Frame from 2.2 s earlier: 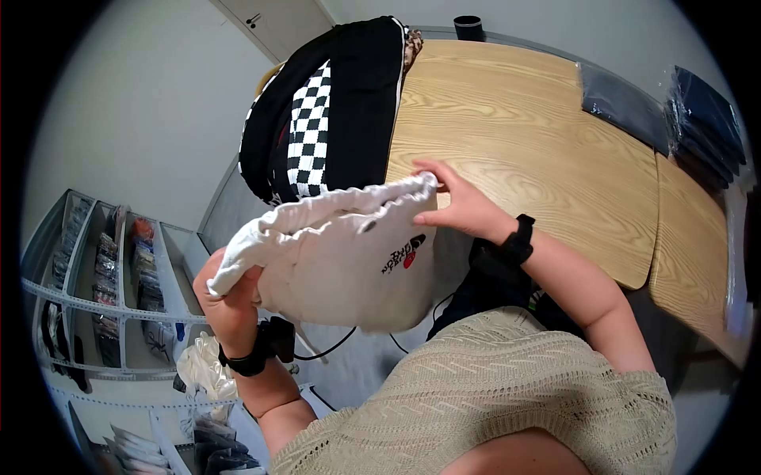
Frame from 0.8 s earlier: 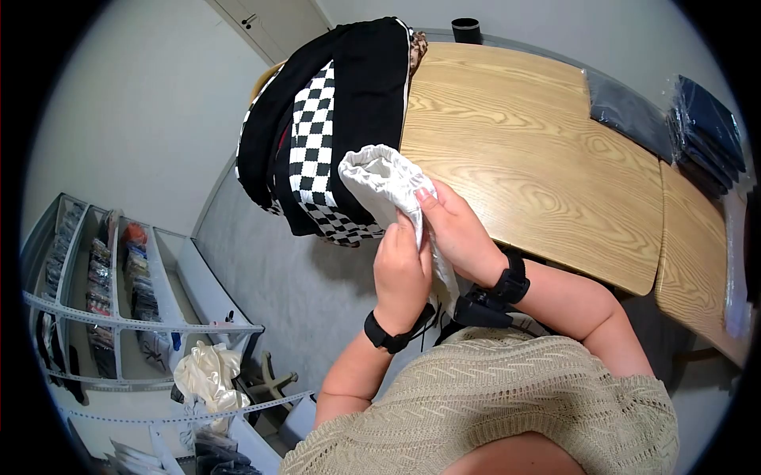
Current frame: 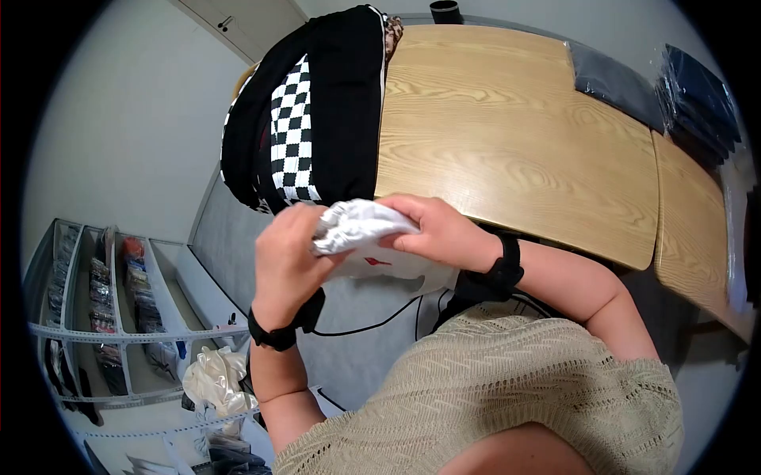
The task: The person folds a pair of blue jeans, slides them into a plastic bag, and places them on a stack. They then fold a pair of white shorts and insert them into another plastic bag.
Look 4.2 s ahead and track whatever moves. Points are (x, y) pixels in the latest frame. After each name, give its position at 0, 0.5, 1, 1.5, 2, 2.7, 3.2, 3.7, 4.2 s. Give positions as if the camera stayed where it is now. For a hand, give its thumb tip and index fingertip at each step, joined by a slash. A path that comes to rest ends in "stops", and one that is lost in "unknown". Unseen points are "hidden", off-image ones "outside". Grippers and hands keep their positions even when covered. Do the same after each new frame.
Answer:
white shorts: (369, 240) (296, 217) (301, 229) (500, 191) (562, 178) (557, 179) (560, 175) (562, 168) (607, 191)
left hand: (346, 242)/(329, 215) (234, 235)/(199, 218) (192, 243)/(163, 233) (344, 154)/(333, 134) (470, 132)/(459, 107) (540, 245)/(564, 208) (432, 165)/(423, 159) (510, 126)/(502, 115) (631, 231)/(635, 193)
right hand: (392, 242)/(368, 205) (415, 248)/(426, 209) (450, 229)/(452, 225) (664, 203)/(671, 203) (651, 201)/(649, 184) (603, 232)/(610, 208) (549, 226)/(555, 194) (558, 233)/(565, 200) (674, 219)/(653, 214)

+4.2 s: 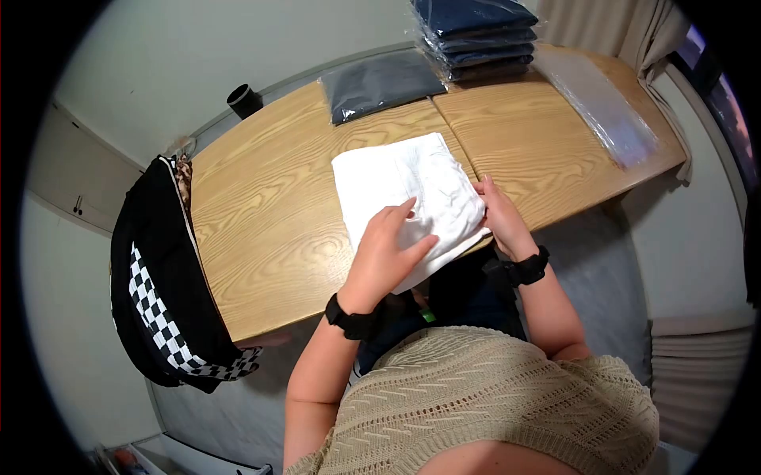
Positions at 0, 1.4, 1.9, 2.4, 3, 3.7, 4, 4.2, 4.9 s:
white shorts: (404, 202) (407, 203) (407, 203) (407, 203) (407, 203) (407, 203) (407, 203) (407, 203) (441, 191)
clear plastic bag: hidden (599, 98) (600, 101) (598, 101) (586, 143) (386, 255) (367, 245) (323, 229) (284, 233)
left hand: (429, 237)/(412, 197) (402, 275)/(405, 251) (402, 275)/(405, 251) unknown
right hand: (484, 174)/(462, 186) (599, 119)/(601, 118) (605, 130)/(607, 129) (610, 125)/(611, 128) (573, 111)/(570, 109) (355, 293)/(364, 286) (442, 178)/(439, 171) (455, 175)/(464, 171) (488, 165)/(469, 161)

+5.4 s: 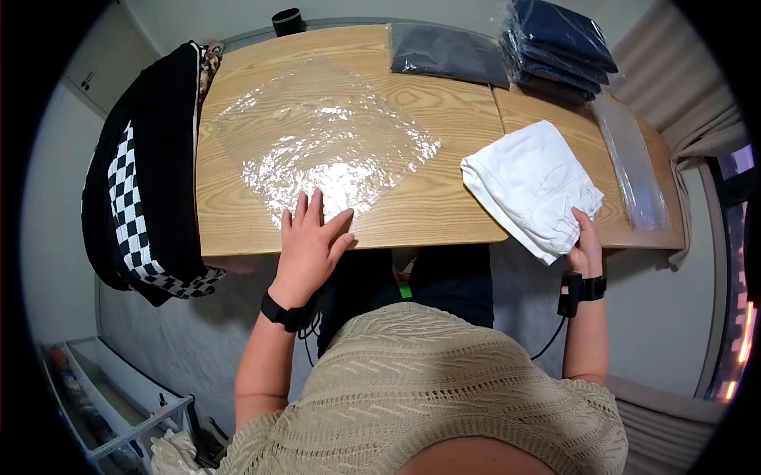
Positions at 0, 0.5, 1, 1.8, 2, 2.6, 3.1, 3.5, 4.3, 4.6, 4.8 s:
white shorts: (531, 190) (516, 189) (460, 214) (412, 239) (409, 214) (395, 177) (357, 170) (314, 140) (267, 112) stops
clear plastic bag: (323, 142) (319, 145) (316, 146) (315, 136) (310, 134) (305, 137) (301, 136) (298, 143) (286, 148) stops
left hand: (346, 234)/(346, 206) (334, 222)/(329, 195) (322, 217)/(322, 189) (307, 210)/(311, 171) (306, 214)/(315, 173) (319, 236)/(305, 216) (337, 256)/(326, 229) (323, 264)/(318, 237) (339, 246)/(324, 220) (335, 254)/(325, 231) (325, 261)/(318, 239)
right hand: (572, 205)/(564, 195) (574, 204)/(572, 175) (512, 220)/(504, 202) (465, 225)/(451, 186) (466, 194)/(446, 171) (448, 177)/(437, 163) (400, 178)/(386, 167) (342, 142)/(331, 133) (285, 114)/(282, 115) (280, 114)/(282, 115) (286, 156)/(287, 155)

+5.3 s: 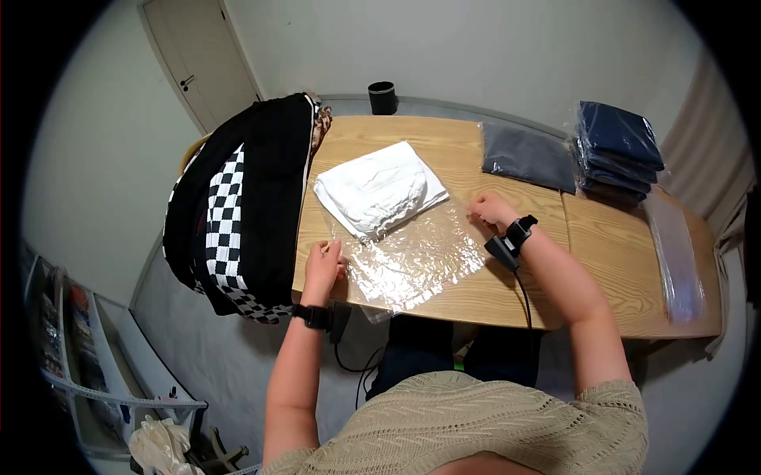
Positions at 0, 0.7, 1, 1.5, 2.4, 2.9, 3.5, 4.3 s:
white shorts: (380, 188) (474, 248) (474, 248) (474, 248) (471, 259) (467, 258) (466, 243) (466, 241)
clear plastic bag: (396, 226) (461, 285) (462, 286) (459, 260) stops
left hand: (337, 237)/(334, 242) (367, 291)/(377, 265) (390, 313)/(416, 295) (390, 300)/(399, 303) (386, 277)/(390, 291) (396, 275)/(395, 258) (443, 289)/(444, 256) (444, 291)/(448, 249)
right hand: (465, 200)/(471, 204) (545, 307)/(546, 289) (530, 306)/(511, 282) (533, 297)/(519, 300) (509, 296)/(512, 280) (463, 282)/(468, 261) (459, 283)/(461, 259) (460, 283)/(465, 256)

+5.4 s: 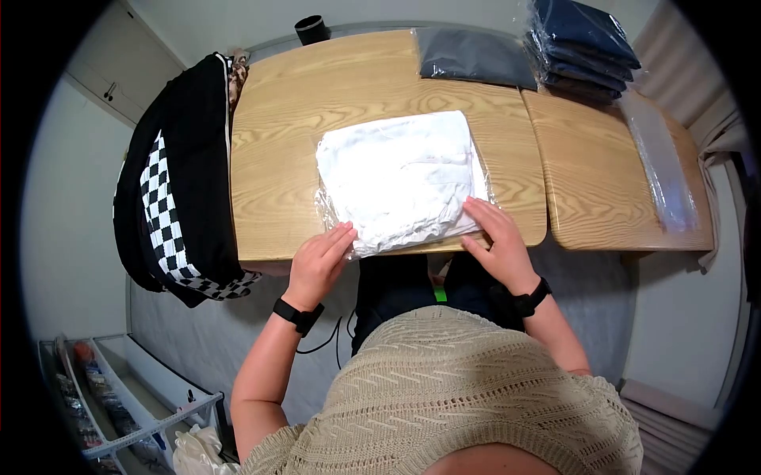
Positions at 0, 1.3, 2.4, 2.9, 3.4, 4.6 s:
white shorts: (402, 180) (439, 199) (438, 193) (435, 194) (437, 199) (443, 172)
clear plastic bag: (402, 183) (433, 200) (433, 190) (430, 190) (433, 199) (437, 174)
left hand: (342, 251)/(354, 228) (329, 168)/(331, 178) (426, 228)/(434, 178) (423, 225)/(433, 178) (350, 214)/(345, 184) (359, 143)/(353, 152)
right hand: (467, 235)/(468, 202) (502, 155)/(503, 164) (453, 223)/(448, 183) (453, 217)/(447, 180) (449, 265)/(437, 243) (438, 235)/(441, 210)

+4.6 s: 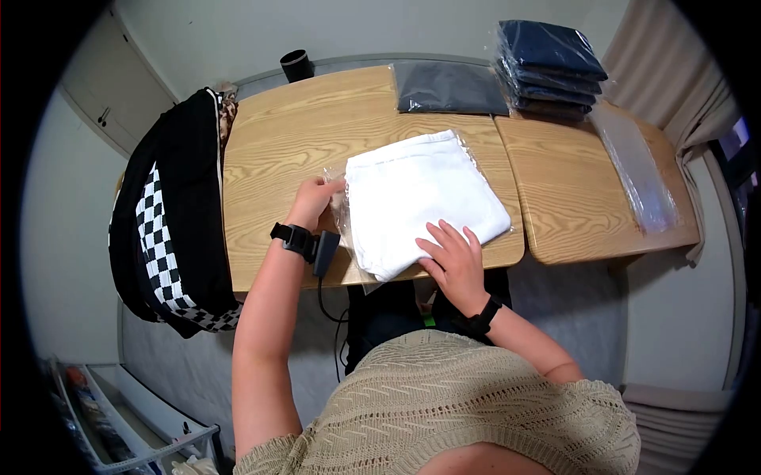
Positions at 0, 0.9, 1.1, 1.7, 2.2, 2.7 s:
white shorts: (422, 202) (436, 195) (428, 204) (415, 203) (415, 166) (450, 77)
clear plastic bag: (416, 204) (432, 197) (424, 206) (411, 207) (410, 171) (447, 79)
left hand: (343, 179)/(338, 187) (365, 197)/(383, 196) (359, 223)/(375, 220) (353, 231)/(370, 228) (321, 215)/(348, 210) (346, 234)/(351, 243)
right hand: (420, 261)/(421, 238) (488, 216)/(443, 211) (483, 216)/(445, 197) (465, 209)/(431, 195) (470, 166)/(428, 144) (468, 75)/(456, 70)

